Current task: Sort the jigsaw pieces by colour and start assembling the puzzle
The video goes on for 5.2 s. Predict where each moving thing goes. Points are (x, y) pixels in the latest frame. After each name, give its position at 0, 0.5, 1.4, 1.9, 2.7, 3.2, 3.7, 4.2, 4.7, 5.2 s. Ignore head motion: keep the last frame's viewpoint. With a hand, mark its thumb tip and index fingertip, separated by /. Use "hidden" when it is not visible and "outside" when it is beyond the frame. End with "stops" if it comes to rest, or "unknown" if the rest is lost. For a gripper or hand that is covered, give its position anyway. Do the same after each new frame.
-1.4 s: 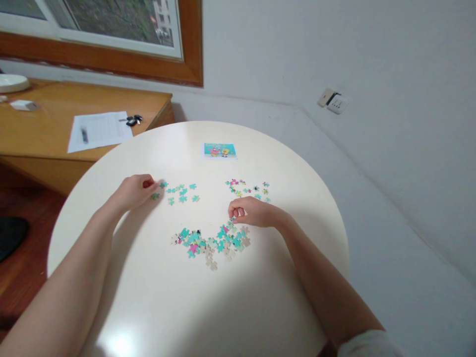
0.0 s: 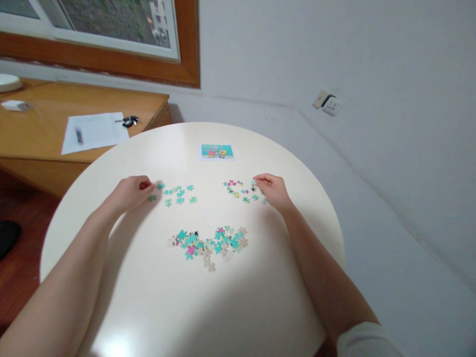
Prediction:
black and white patterned jigsaw piece: (196, 234) (196, 234) (196, 234) (196, 234) (195, 236) (194, 236) (196, 233) (201, 214) (204, 206) (204, 204)
left hand: (156, 187)/(149, 193) (157, 187)/(151, 193) (179, 196)/(174, 202) (195, 229)/(193, 230) (193, 243)/(192, 237) (190, 241)/(192, 238) (187, 235)/(194, 237) (198, 219)/(204, 220) (203, 207)/(199, 210) (203, 203)/(201, 205)
right hand: (255, 181)/(252, 181) (255, 182)/(252, 182) (258, 182)/(255, 182) (258, 181)/(257, 181) (256, 181)/(256, 182) (256, 182)/(256, 182) (256, 182)/(256, 182) (256, 181)/(256, 182) (254, 182)/(254, 183) (226, 196)/(220, 197)

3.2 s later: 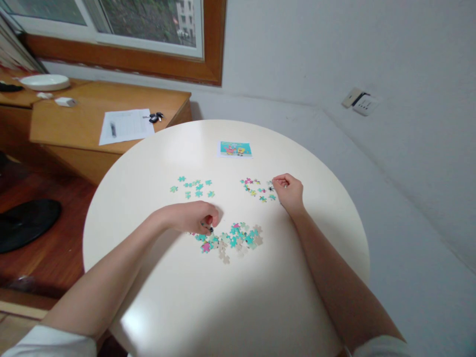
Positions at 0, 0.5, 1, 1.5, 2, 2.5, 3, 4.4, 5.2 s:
black and white patterned jigsaw piece: (210, 228) (212, 225) (218, 208) (221, 201) (222, 199) (226, 202) (227, 205) (290, 195) (290, 196)
left hand: (206, 233)/(208, 230) (204, 227)/(210, 229) (215, 213)/(220, 214) (220, 201)/(216, 205) (221, 197)/(218, 200) (224, 201)/(220, 204) (225, 205)/(220, 210) (219, 198)/(215, 203) (204, 216)/(195, 213)
right hand: (274, 181)/(273, 182) (274, 182)/(274, 182) (273, 181)/(273, 182) (272, 182)/(271, 183) (243, 193)/(237, 194) (230, 204)/(229, 209) (232, 202)/(233, 208) (287, 193)/(298, 199) (286, 181)/(294, 188)

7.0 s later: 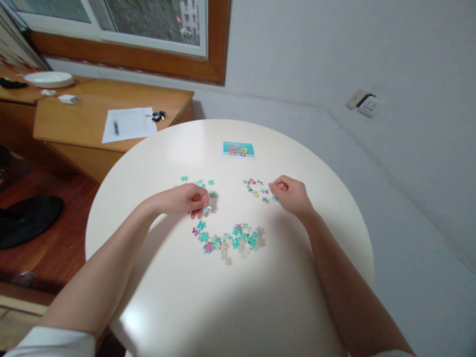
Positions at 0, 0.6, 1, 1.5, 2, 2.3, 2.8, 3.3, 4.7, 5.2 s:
teal patterned jigsaw piece with pale back: (207, 209) (230, 207) (272, 200) (275, 210) stops
teal jigsaw piece: (202, 226) (202, 226) (202, 226) (202, 226) (202, 226) (201, 225) (205, 221) (185, 192) (181, 199) (181, 199)
magenta and teal jigsaw piece: (196, 231) (196, 231) (196, 231) (196, 231) (196, 231) (196, 231) (196, 231) (196, 231) (198, 228) (214, 214)
left hand: (207, 208)/(202, 211) (233, 210)/(222, 213) (229, 207)/(216, 211) (223, 199)/(211, 205) (204, 222)/(201, 220) (193, 226)/(198, 224) (199, 222)/(201, 223) (182, 192)/(183, 193) (192, 230)/(198, 227) (209, 218)/(212, 217)
right hand: (268, 185)/(273, 190) (226, 213)/(225, 217) (267, 201)/(274, 206) (274, 212)/(283, 219) (274, 207)/(282, 211) (270, 205)/(280, 208) (268, 203)/(278, 207) (266, 203)/(276, 207) (264, 197)/(274, 203) (258, 197)/(267, 203)

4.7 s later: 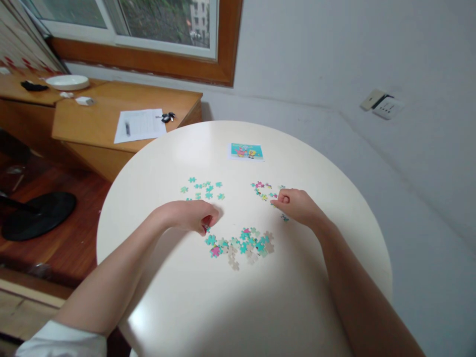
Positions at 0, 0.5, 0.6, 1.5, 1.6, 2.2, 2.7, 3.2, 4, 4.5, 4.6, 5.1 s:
magenta and teal jigsaw piece: (206, 231) (222, 217) (228, 213) (239, 214) (242, 214) (267, 195) (300, 190) (309, 192) stops
left hand: (199, 233)/(206, 230) (216, 221)/(219, 219) (225, 220)/(226, 216) (243, 219)/(228, 213) (242, 217)/(227, 212) (232, 200)/(223, 204) (231, 196)/(224, 201) (227, 199)/(221, 202) stops
right hand: (273, 201)/(283, 207) (266, 200)/(275, 207) (260, 201)/(266, 208) (240, 215)/(238, 221) (240, 214)/(240, 220) (260, 196)/(261, 198) (296, 187)/(294, 190) (305, 188)/(304, 192) (302, 188)/(301, 187) (308, 186)/(304, 185) (306, 187)/(300, 185) (287, 191)/(276, 186)

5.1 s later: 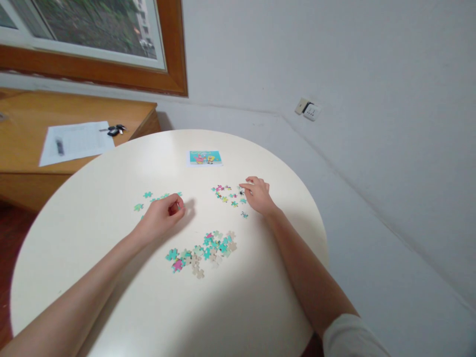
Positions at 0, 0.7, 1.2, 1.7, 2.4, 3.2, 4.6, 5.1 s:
right hand: (247, 190)/(237, 187) (249, 190)/(238, 190) (250, 191)/(241, 196) (237, 199)/(236, 201) (226, 202)/(224, 199) (226, 203)/(225, 202) (244, 202)/(246, 201) (253, 204)/(253, 203)

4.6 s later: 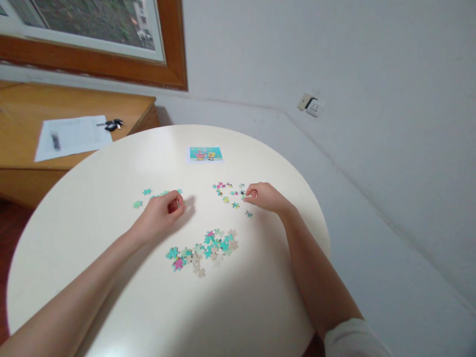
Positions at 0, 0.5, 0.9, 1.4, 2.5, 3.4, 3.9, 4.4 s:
pink and teal jigsaw piece: (210, 233) (210, 233) (210, 233) (210, 233) (209, 237) (230, 186) (228, 189) (227, 192)
left hand: (185, 206)/(180, 211) (186, 207)/(180, 211) (185, 208)/(180, 212) (187, 207)/(182, 212) (189, 210)/(184, 216) stops
right hand: (245, 200)/(247, 199) (254, 201)/(255, 201) (255, 204)/(252, 201) (249, 203)/(248, 205) (209, 242)/(212, 238) (232, 187)/(230, 188) (228, 189)/(226, 188) (242, 187)/(236, 187)

